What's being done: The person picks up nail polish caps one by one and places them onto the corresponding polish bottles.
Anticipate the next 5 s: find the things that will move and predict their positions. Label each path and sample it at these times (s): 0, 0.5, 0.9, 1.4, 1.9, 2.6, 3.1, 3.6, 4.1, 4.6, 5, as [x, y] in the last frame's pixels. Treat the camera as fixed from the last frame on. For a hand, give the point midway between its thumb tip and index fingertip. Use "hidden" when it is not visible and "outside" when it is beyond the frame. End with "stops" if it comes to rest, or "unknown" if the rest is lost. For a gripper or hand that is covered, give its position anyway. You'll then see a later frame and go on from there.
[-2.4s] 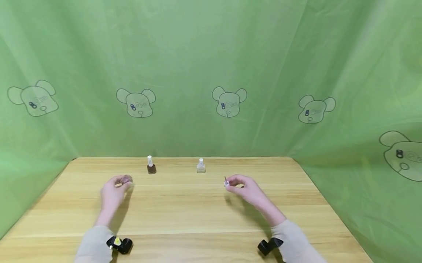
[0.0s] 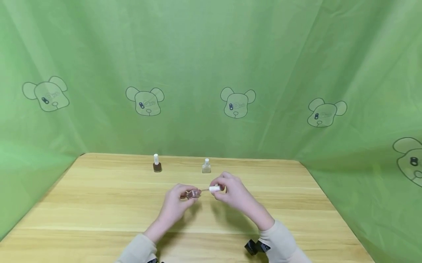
mauve nail polish bottle: [193, 194] [195, 194] [196, 196] [198, 198] [199, 199] [200, 200] [200, 199] [203, 200] [202, 197] [204, 199] [205, 200]
white nail polish cap with brush: [214, 188] [214, 190] [213, 191] [211, 194] [209, 196] [210, 195] [210, 195] [208, 196] [206, 190] stops
left hand: [209, 194] [210, 195] [211, 195] [213, 197] [213, 199] [215, 200] [215, 200] [216, 200] [215, 196] [217, 197] [218, 198]

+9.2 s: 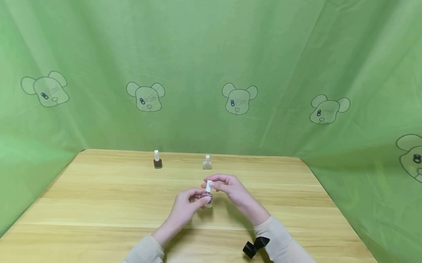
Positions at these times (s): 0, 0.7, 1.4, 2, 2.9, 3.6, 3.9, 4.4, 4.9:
mauve nail polish bottle: [207, 199] [208, 199] [208, 199] [208, 201] [206, 198] [209, 205] [208, 205] [203, 195] [209, 186]
white nail polish cap with brush: [208, 186] [209, 188] [209, 186] [209, 190] [208, 186] [210, 194] [210, 194] [206, 186] [211, 178]
left hand: [219, 195] [219, 196] [220, 195] [220, 199] [219, 196] [221, 202] [220, 203] [216, 194] [222, 183]
right hand: [218, 181] [219, 183] [217, 181] [218, 186] [216, 181] [218, 188] [218, 188] [221, 180] [239, 166]

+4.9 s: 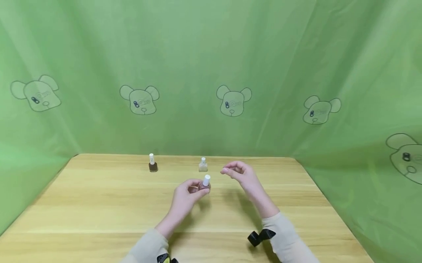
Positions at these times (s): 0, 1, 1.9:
mauve nail polish bottle: [205, 188] [233, 169] [239, 168]
white nail polish cap with brush: [206, 180] [234, 164] [239, 160]
left hand: [218, 185] [244, 168] [250, 166]
right hand: [235, 167] [278, 161] [285, 167]

